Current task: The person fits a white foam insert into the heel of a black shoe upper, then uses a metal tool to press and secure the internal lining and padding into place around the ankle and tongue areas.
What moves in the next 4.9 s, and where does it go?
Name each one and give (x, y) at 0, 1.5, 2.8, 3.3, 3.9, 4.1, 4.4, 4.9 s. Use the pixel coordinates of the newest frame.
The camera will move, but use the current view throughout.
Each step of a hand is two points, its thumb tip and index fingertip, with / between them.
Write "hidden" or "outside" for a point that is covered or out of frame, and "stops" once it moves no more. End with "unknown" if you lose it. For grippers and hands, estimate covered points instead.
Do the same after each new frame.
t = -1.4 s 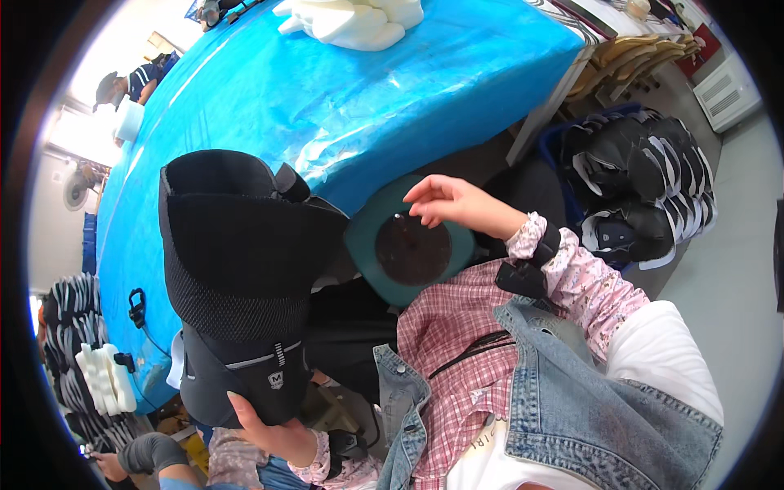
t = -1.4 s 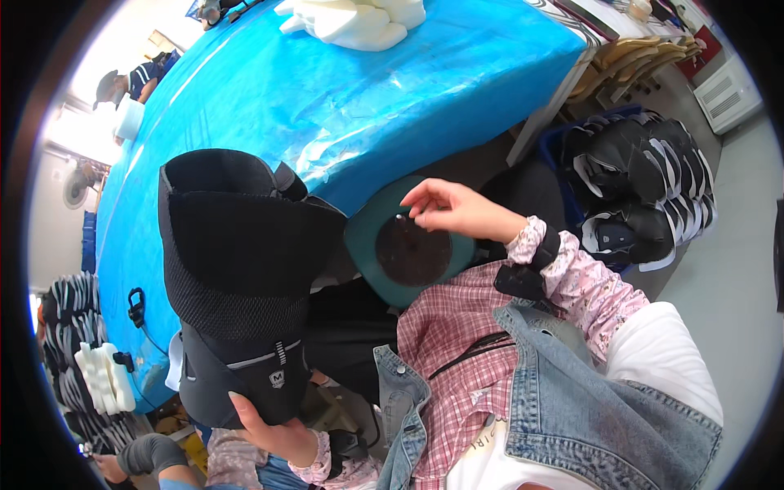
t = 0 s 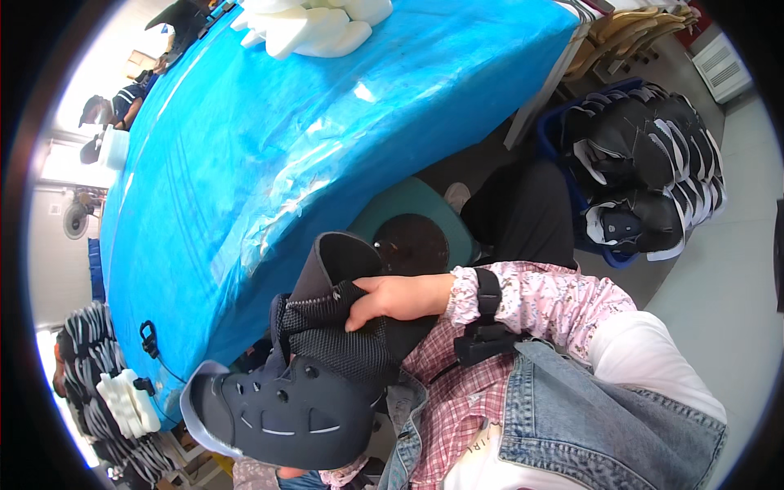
black shoe upper: (312, 367) (355, 294) (363, 281) (359, 278) (366, 277) (366, 285) (378, 279) (377, 277)
left hand: (269, 433)/(261, 383) (356, 335)/(374, 289) (374, 318)/(390, 285) (374, 315)/(396, 289) (370, 312)/(393, 285) (352, 327)/(379, 291) (368, 312)/(386, 280) (363, 314)/(383, 285)
right hand: (361, 324)/(344, 320) (367, 210)/(383, 218) (383, 182)/(385, 206) (389, 174)/(384, 199) (370, 186)/(385, 202) (365, 196)/(384, 200) (389, 224)/(402, 216) (370, 199)/(393, 194)

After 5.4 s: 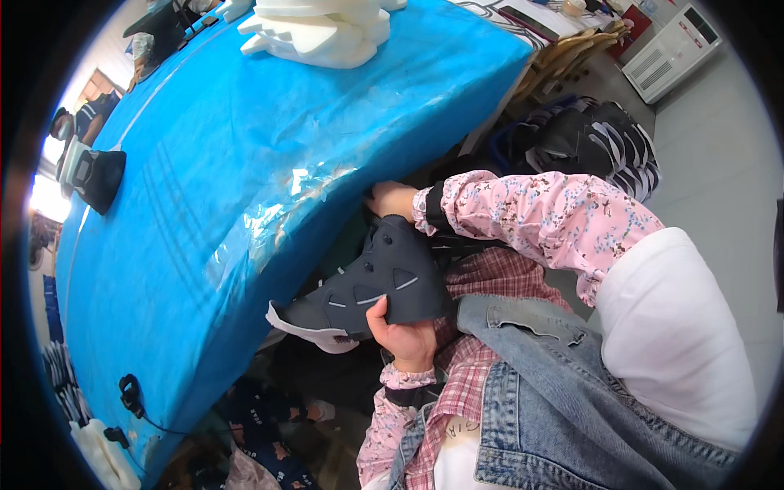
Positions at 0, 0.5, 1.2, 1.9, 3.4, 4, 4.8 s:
black shoe upper: (382, 276) (384, 254) (359, 258) (384, 268) (384, 258) (396, 268) (394, 257)
left hand: (379, 302)/(392, 272) (427, 295)/(416, 274) (361, 268)/(373, 239) (358, 282)/(374, 255) (371, 272)/(389, 252) (397, 284)/(398, 260) (381, 272)/(390, 248)
right hand: (365, 202)/(378, 203) (427, 182)/(430, 195) (349, 208)/(362, 207) (370, 236)/(368, 228) (362, 214)/(381, 204) (376, 234)/(373, 225) (383, 208)/(385, 204)

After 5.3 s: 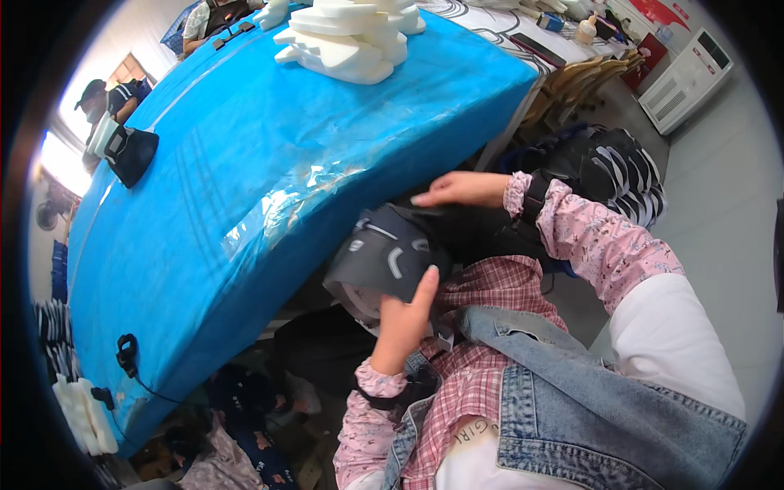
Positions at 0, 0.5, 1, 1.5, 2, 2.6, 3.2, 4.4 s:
black shoe upper: (392, 251) (382, 247) (368, 264) (335, 294) (321, 355) (377, 309) (391, 267) (398, 279)
left hand: (433, 272)/(422, 257) (339, 249)/(367, 235) (281, 271)/(309, 249) (251, 339)/(277, 304) (251, 388)/(267, 351) (358, 397)/(347, 377) (331, 277)/(358, 258) (367, 271)/(392, 251)
right hand: (418, 202)/(432, 215) (447, 210)/(428, 194) (404, 273)/(391, 230) (391, 311)/(381, 288) (396, 296)/(373, 283) (414, 244)/(424, 242) (415, 198)/(399, 202) (370, 214)/(382, 218)

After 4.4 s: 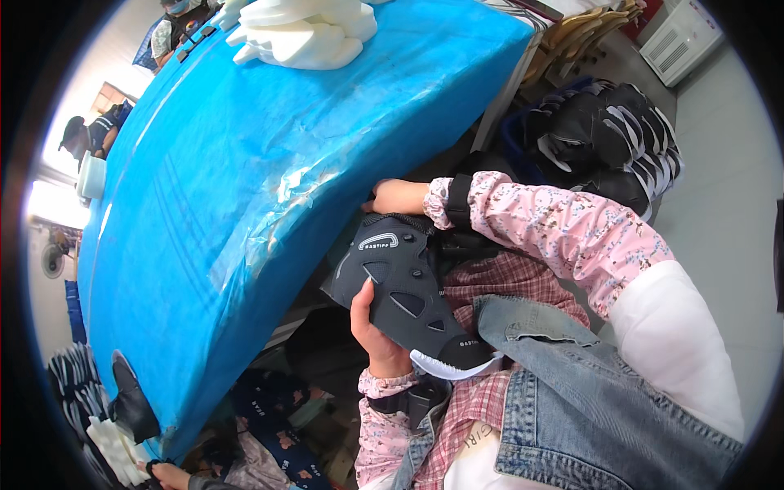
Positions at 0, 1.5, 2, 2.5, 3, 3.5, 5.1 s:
black shoe upper: (398, 279) (410, 273) (406, 272) (404, 276) (390, 275) (408, 263) (390, 276)
left hand: (359, 283)/(384, 256) (361, 288)/(387, 258) (360, 281)/(384, 254) (366, 290)/(385, 261) (346, 290)/(370, 262) (364, 276)/(386, 249) (333, 283)/(359, 263)
right hand: (361, 209)/(376, 209) (366, 216)/(384, 206) (366, 202)/(369, 194) (379, 222)/(387, 218) (378, 218)/(376, 205) (370, 189)/(383, 186) (409, 188)/(424, 195)

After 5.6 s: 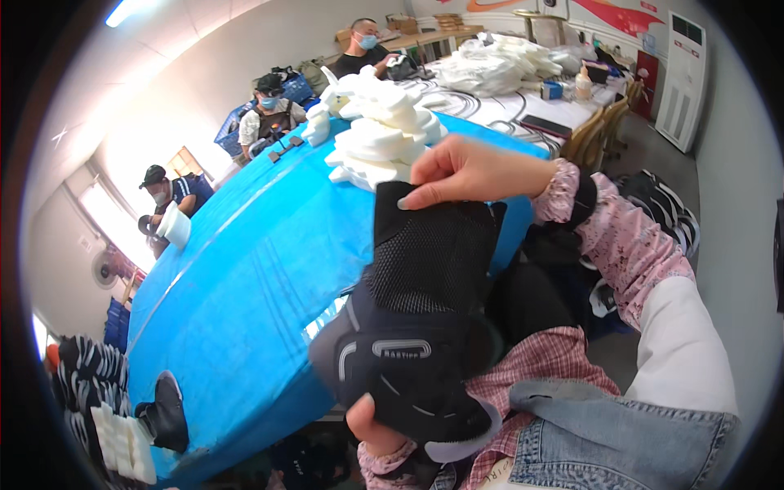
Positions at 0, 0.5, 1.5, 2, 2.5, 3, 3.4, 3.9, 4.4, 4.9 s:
black shoe upper: (419, 325) (370, 225) (376, 279) (377, 275) (413, 362) (414, 284) (421, 279) (434, 261) (441, 244) (441, 240)
left hand: (362, 397)/(382, 352) (398, 348)/(386, 329) (349, 277)/(344, 268) (304, 276)/(305, 251) (330, 384)/(335, 373) (316, 230)/(296, 238) (361, 181)/(337, 190) (407, 269)/(375, 238) (454, 323)/(398, 280) (472, 331)/(457, 302)
right hand: (412, 206)/(433, 204) (426, 190)/(412, 186) (447, 222)/(443, 186) (478, 253)/(438, 263) (514, 305)/(462, 308) (495, 298)/(466, 297) (497, 308)/(488, 306) (496, 268)/(465, 277) (472, 319)/(441, 297) (486, 304)/(459, 279)

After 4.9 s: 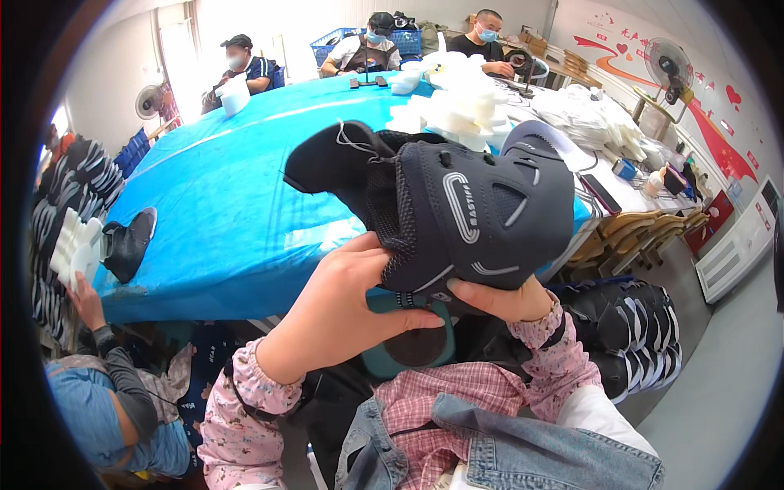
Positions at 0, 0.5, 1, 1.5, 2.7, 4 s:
black shoe upper: (447, 208) (388, 200) (428, 237) (458, 243) (495, 180) (449, 170)
left hand: (426, 305)/(429, 270) (396, 187)/(392, 197) (397, 201)/(398, 228) (427, 199)/(417, 202) (481, 271)/(463, 193) (450, 281)/(440, 231)
right hand: (454, 289)/(443, 252) (463, 268)/(429, 232) (476, 277)/(448, 252) (512, 276)/(489, 275) (521, 267)/(497, 230) (493, 270)/(493, 234)

